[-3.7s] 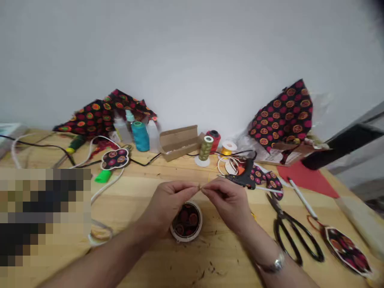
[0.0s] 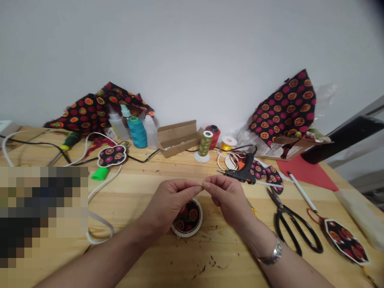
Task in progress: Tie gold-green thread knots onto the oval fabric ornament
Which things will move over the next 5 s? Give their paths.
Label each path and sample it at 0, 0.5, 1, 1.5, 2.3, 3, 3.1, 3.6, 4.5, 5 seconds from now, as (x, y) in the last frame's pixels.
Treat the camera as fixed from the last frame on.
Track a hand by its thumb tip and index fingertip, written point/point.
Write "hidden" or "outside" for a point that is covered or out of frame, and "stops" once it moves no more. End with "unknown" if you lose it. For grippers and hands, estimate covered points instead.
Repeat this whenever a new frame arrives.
gold-green thread strand: (202, 186) (202, 186) (200, 185) (195, 179) (196, 182) (199, 193) (204, 195) (201, 185) stops
left hand: (202, 188)/(204, 192) (202, 188)/(204, 192) (200, 187)/(202, 190) (193, 178)/(192, 183) (196, 183)/(196, 183) (203, 196)/(203, 202) (205, 200)/(203, 212) (199, 186)/(194, 199) (200, 187)/(195, 200) (201, 189)/(199, 201)
right hand: (204, 184)/(204, 187) (203, 184)/(203, 187) (200, 183)/(202, 186) (199, 189)/(196, 187) (198, 203)/(196, 205) (205, 196)/(199, 198) (207, 191)/(202, 196) (202, 187)/(201, 181) (201, 188)/(202, 187) (201, 188)/(203, 187)

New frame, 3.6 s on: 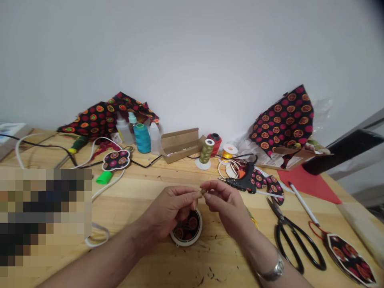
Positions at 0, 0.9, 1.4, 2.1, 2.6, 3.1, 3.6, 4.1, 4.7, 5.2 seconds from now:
gold-green thread strand: (202, 193) (201, 195) (202, 195) (200, 192) (197, 188) (195, 186) (195, 186) (195, 186) (201, 197) (202, 195)
left hand: (199, 194)/(194, 207) (201, 195)/(196, 208) (201, 197)/(199, 209) (199, 194)/(199, 204) (195, 188)/(193, 199) (194, 186)/(192, 196) (194, 186)/(191, 198) (194, 186)/(195, 195) (203, 198)/(196, 211) (201, 197)/(195, 210)
right hand: (203, 195)/(201, 189) (201, 196)/(203, 195) (202, 196)/(204, 195) (198, 195)/(202, 194) (201, 202)/(195, 206) (199, 202)/(200, 217) (194, 211)/(197, 223) (194, 218)/(194, 223) (205, 196)/(203, 199) (203, 195)/(203, 197)

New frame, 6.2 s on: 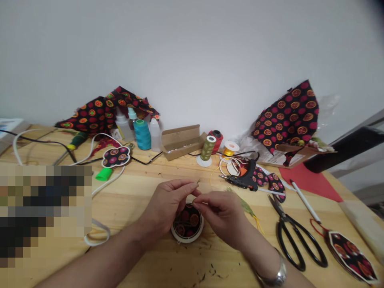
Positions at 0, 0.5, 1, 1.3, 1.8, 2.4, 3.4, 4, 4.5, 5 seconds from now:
gold-green thread strand: (197, 185) (200, 191) (206, 194) (203, 190) (204, 192) (205, 193) (203, 192) (203, 189) stops
left hand: (197, 185)/(198, 195) (202, 192)/(198, 201) (205, 197)/(199, 211) (202, 191)/(200, 198) (203, 192)/(198, 204) (204, 193)/(201, 208) (203, 195)/(206, 200) (201, 189)/(202, 198) stops
right hand: (198, 206)/(193, 210) (203, 204)/(197, 205) (208, 191)/(208, 192) (207, 194)/(205, 191) (205, 192)/(204, 191) (205, 193)/(206, 194) (204, 191)/(206, 193) (207, 191)/(206, 196) (205, 192)/(205, 196) (209, 189)/(209, 188)

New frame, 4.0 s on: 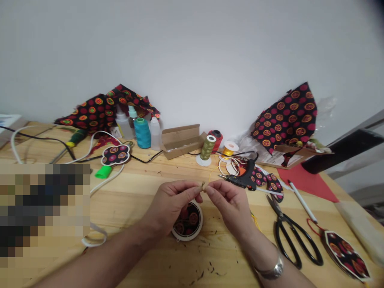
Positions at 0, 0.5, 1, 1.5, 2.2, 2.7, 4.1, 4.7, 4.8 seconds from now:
right hand: (207, 190)/(206, 195) (205, 190)/(205, 195) (209, 188)/(209, 187) (210, 189)/(209, 185) (208, 191)/(207, 190) (206, 195)/(202, 195) (205, 194)/(200, 197) stops

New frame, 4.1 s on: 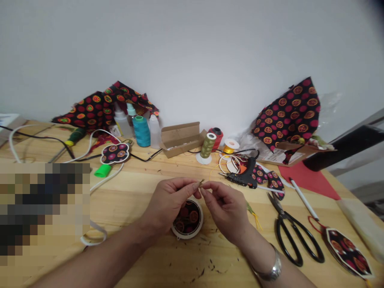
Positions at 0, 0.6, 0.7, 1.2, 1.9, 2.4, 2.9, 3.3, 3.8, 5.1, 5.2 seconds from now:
gold-green thread strand: (200, 184) (200, 185) (200, 185) (201, 185) (200, 183) (198, 182) (201, 186) (204, 189) (205, 198) (202, 186) (202, 186)
left hand: (199, 184)/(200, 194) (199, 184)/(199, 195) (199, 185)/(200, 195) (201, 185)/(199, 197) (198, 181)/(197, 193) (196, 180)/(197, 193) (200, 185)/(199, 199) (203, 190)/(200, 203) (209, 203)/(203, 217) (201, 185)/(200, 197) (201, 185)/(200, 197)
right hand: (205, 192)/(199, 195) (204, 192)/(198, 194) (204, 193)/(198, 195) (209, 189)/(208, 197) (206, 186)/(205, 193) (207, 195)/(202, 199) (205, 190)/(202, 182) (213, 186)/(210, 191) (209, 194)/(204, 199) (204, 189)/(202, 188) (203, 190)/(203, 187)

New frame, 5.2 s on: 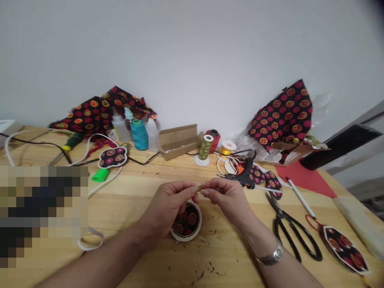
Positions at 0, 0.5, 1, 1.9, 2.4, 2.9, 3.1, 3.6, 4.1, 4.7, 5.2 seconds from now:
left hand: (199, 187)/(198, 199) (199, 188)/(199, 198) (196, 185)/(196, 196) (204, 197)/(201, 207) (199, 190)/(195, 204) (200, 189)/(196, 204) (200, 190)/(195, 203) (201, 191)/(198, 205) (202, 193)/(201, 205) (202, 194)/(201, 206) (200, 190)/(201, 201)
right hand: (201, 192)/(201, 189) (201, 191)/(200, 189) (203, 190)/(203, 194) (207, 195)/(201, 198) (202, 190)/(203, 187) (202, 193)/(201, 189) (202, 191)/(202, 190) (202, 190)/(203, 192) (204, 190)/(205, 196) (205, 189)/(205, 196) (201, 192)/(207, 191)

